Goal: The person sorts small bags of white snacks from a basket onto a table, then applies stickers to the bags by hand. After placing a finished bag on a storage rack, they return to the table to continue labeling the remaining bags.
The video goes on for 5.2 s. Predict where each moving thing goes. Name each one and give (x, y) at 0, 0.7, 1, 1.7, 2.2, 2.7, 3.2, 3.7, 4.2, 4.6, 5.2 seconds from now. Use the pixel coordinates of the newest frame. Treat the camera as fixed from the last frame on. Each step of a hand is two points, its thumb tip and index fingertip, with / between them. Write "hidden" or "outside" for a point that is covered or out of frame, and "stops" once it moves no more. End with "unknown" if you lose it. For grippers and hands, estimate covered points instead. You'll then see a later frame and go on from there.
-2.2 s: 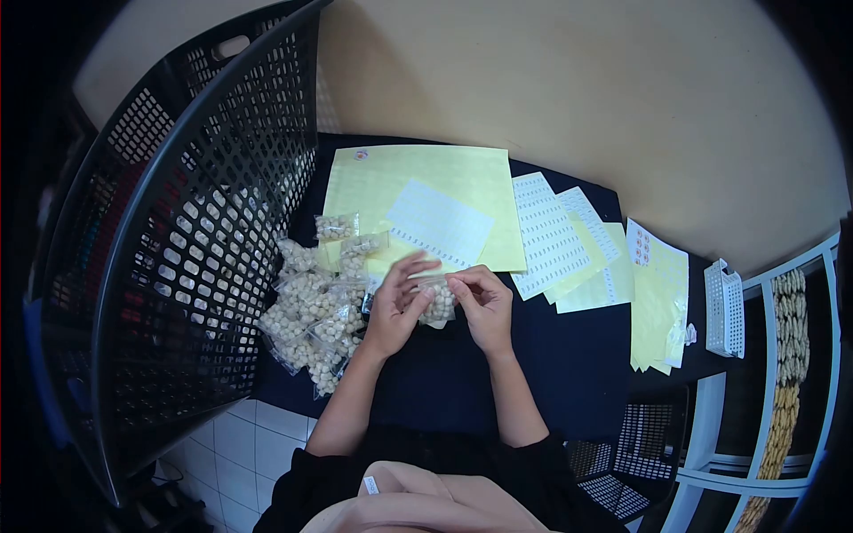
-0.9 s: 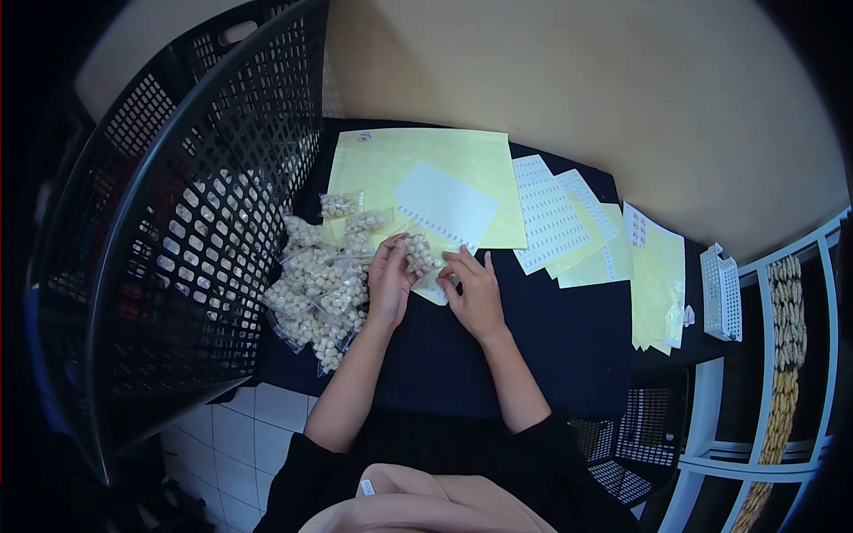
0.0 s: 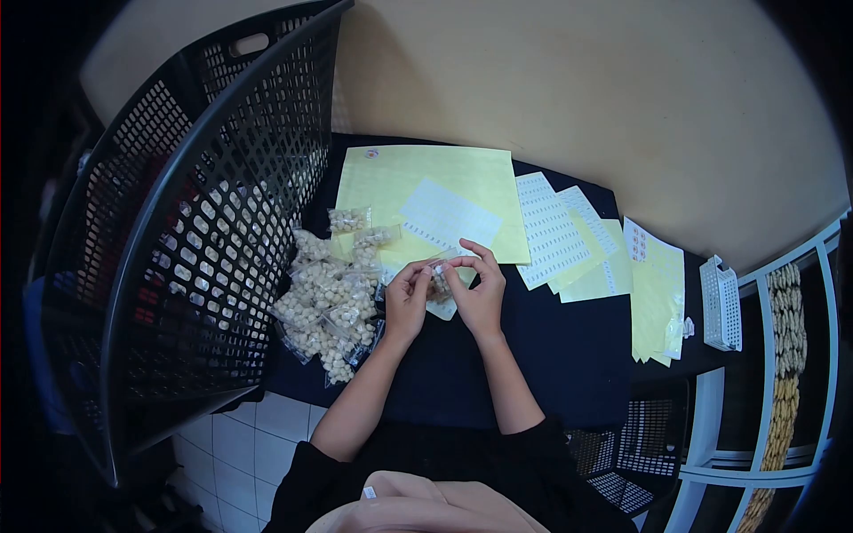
small clear bag of white snacks: (437, 284) (442, 288) (456, 287) (560, 465) (571, 441) (571, 441) hidden hidden hidden hidden hidden
small clear bag of white snacks: (375, 237) (375, 237) (375, 237) (381, 237) (400, 219) (450, 278) (448, 286) (444, 287) (449, 282) (453, 273) (430, 268)
left hand: (427, 268)/(436, 261) (439, 278)/(434, 261) (451, 286)/(448, 265) (388, 254)/(384, 228) (401, 219)/(401, 210) (438, 267)/(446, 261) (449, 276)/(447, 267) (446, 275)/(445, 271) (439, 269)/(437, 270) (437, 269)/(440, 258) (409, 254)/(422, 247)
right hand: (448, 269)/(452, 262) (449, 274)/(468, 247) (473, 281)/(488, 260) (570, 464)/(569, 466) (664, 430)/(669, 431) (461, 265)/(463, 259) (462, 271)/(462, 270) (458, 274)/(460, 273) (467, 271)/(469, 270) (474, 264)/(469, 254) (447, 304)/(460, 275)

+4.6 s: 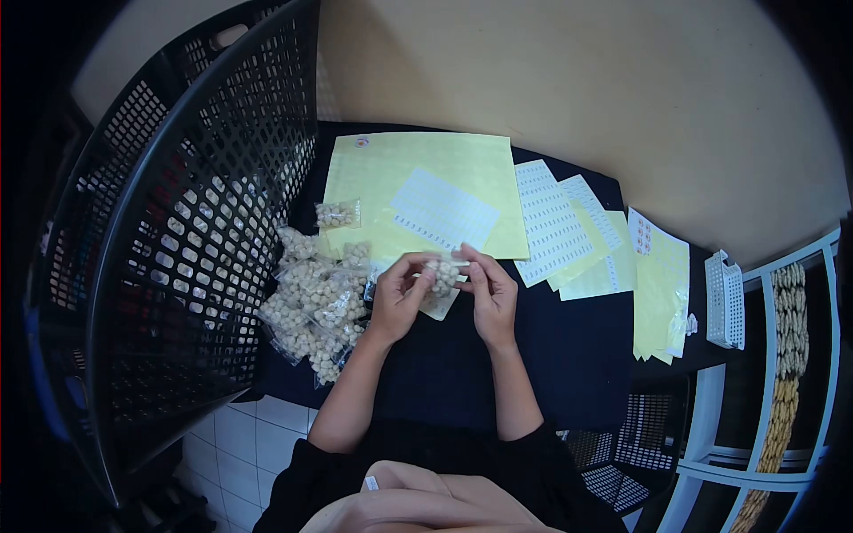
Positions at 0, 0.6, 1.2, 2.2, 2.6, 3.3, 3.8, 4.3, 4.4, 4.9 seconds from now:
small clear bag of white snacks: (444, 274) (420, 267) (420, 269) (439, 280) (441, 283) (441, 285) (494, 289) (605, 448) (573, 451) hidden
small clear bag of white snacks: (337, 213) (337, 213) (337, 213) (337, 213) (337, 213) (337, 213) (337, 213) (349, 210) (349, 213) (391, 205)
left hand: (426, 269)/(430, 257) (397, 252)/(412, 244) (400, 254)/(414, 249) (430, 270)/(435, 259) (434, 273)/(439, 261) (432, 271)/(436, 265) (450, 289)/(441, 257) (348, 217)/(348, 190) (340, 224)/(345, 200) (382, 190)/(400, 179)
right hand: (467, 265)/(461, 254) (439, 304)/(453, 273) (446, 299)/(450, 291) (449, 267)/(449, 262) (449, 267)/(453, 262) (441, 272)/(469, 249) (509, 289)/(530, 273) (617, 453)/(624, 456) (586, 454)/(589, 452) (663, 436)/(666, 432)

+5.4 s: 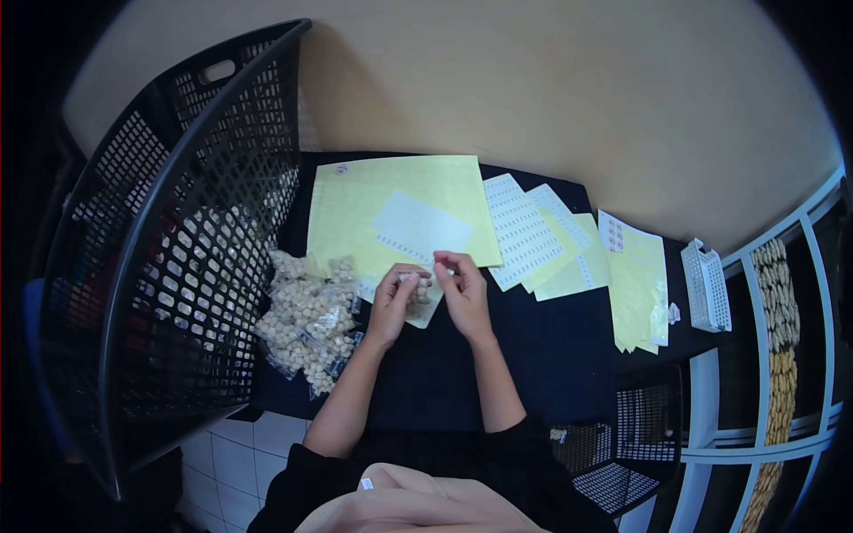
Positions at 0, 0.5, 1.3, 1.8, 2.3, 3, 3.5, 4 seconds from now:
small clear bag of white snacks: (416, 293) (419, 290) (421, 288) (409, 268) (405, 266) (406, 268) (417, 276) (419, 283)
left hand: (413, 275)/(423, 271) (415, 276)/(415, 272) (409, 274)/(411, 275) (405, 270)/(406, 260) (397, 263)/(404, 260) (400, 266)/(404, 256) (415, 272)/(414, 259) (412, 274)/(416, 265)
right hand: (437, 268)/(438, 258) (429, 278)/(433, 274) (439, 278)/(440, 275) (440, 287)/(447, 268) (427, 311)/(436, 293) (443, 292)/(444, 292) (423, 267)/(422, 260) (421, 270)/(423, 263)

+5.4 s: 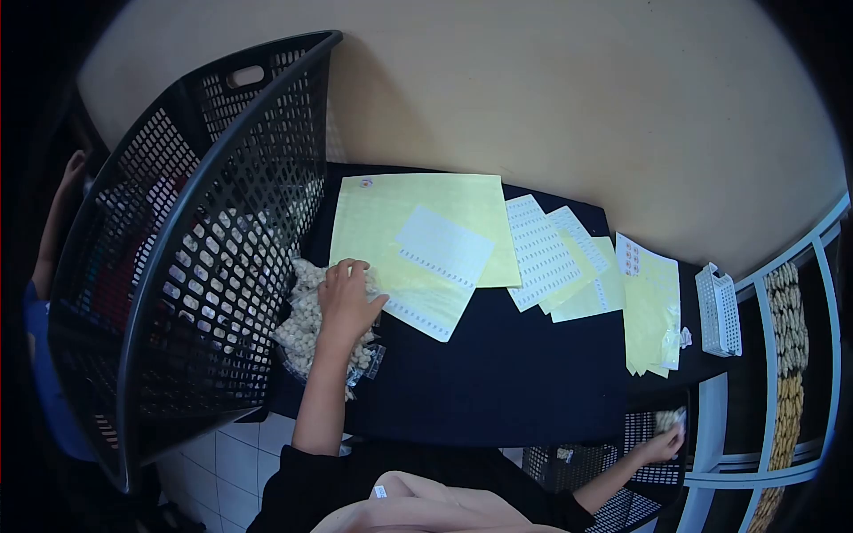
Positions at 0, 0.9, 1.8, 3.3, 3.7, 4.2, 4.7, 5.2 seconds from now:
small clear bag of white snacks: (365, 278) (368, 275) (443, 312) (419, 304) (418, 303) (429, 307) (433, 309) (438, 309)
left hand: (380, 295)/(365, 264) (372, 277)/(371, 267) (435, 295)/(436, 296) (406, 285)/(417, 285) (409, 287)/(416, 285) (413, 289)/(424, 293) (426, 294)/(432, 291) (431, 297)/(424, 280)
right hand: (681, 424)/(679, 420) (684, 385)/(691, 386) (453, 298)/(452, 296) (449, 338)/(449, 323) (454, 338)/(454, 336) (438, 295)/(438, 292) (438, 297)/(443, 294) (442, 300)/(463, 281)

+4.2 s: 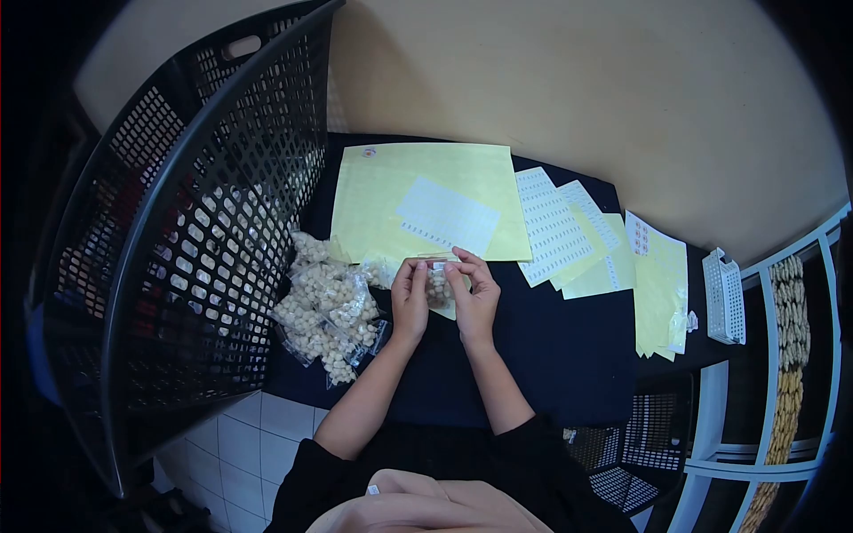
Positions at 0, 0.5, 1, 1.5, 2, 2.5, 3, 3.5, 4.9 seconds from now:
small clear bag of white snacks: (437, 281) (442, 283) (447, 283) (605, 317) (578, 441) hidden hidden hidden hidden
small clear bag of white snacks: (346, 309) (346, 309) (346, 309) (346, 309) (346, 309) (353, 305) (467, 274) (448, 285) (416, 258)
left hand: (420, 262)/(432, 266) (434, 267)/(440, 264) (440, 271)/(432, 252) (407, 287)/(398, 260) (362, 324)/(350, 288) (364, 313)/(356, 287) (465, 286)/(455, 245) (441, 272)/(431, 254) (406, 256)/(408, 244)
right hand: (447, 269)/(447, 265) (447, 270)/(452, 267) (451, 274)/(474, 254) (619, 322)/(623, 319) (575, 443)/(575, 441) (668, 417)/(676, 418) (462, 273)/(471, 241) (455, 275)/(460, 264) (456, 293)/(465, 264)

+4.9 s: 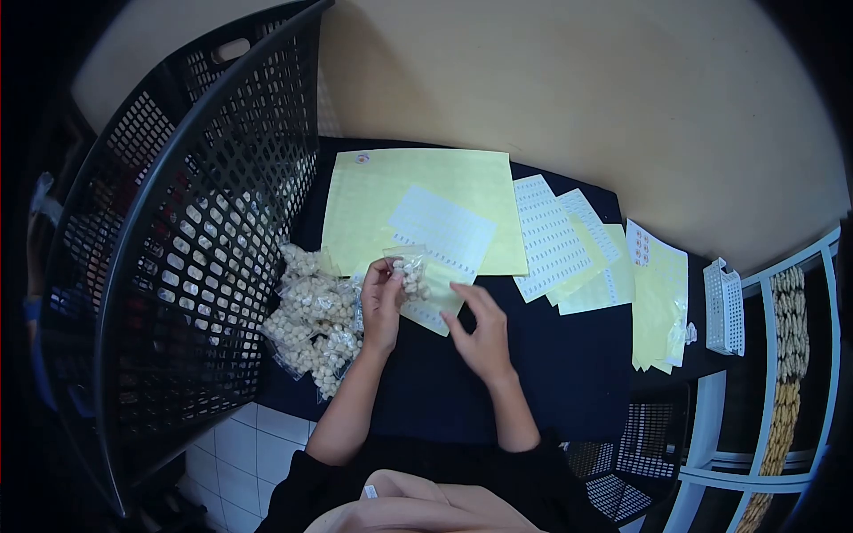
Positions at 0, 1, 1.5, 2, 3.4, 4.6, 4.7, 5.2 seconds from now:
small clear bag of white snacks: (408, 273) (421, 294) (425, 293) (424, 290) (439, 295) (622, 320) (681, 370) hidden
left hand: (395, 273)/(399, 260) (406, 280)/(414, 270) (409, 279)/(417, 271) (411, 282)/(412, 274) (439, 296)/(435, 280) (376, 313)/(362, 269) (361, 326)/(351, 280) (351, 313)/(346, 288)
right hand: (447, 312)/(457, 282) (443, 326)/(444, 314) (445, 324)/(447, 314) (465, 305)/(465, 300) (447, 285)/(451, 283) (638, 324)/(657, 314) (687, 381)/(699, 380) (563, 457)/(562, 457)

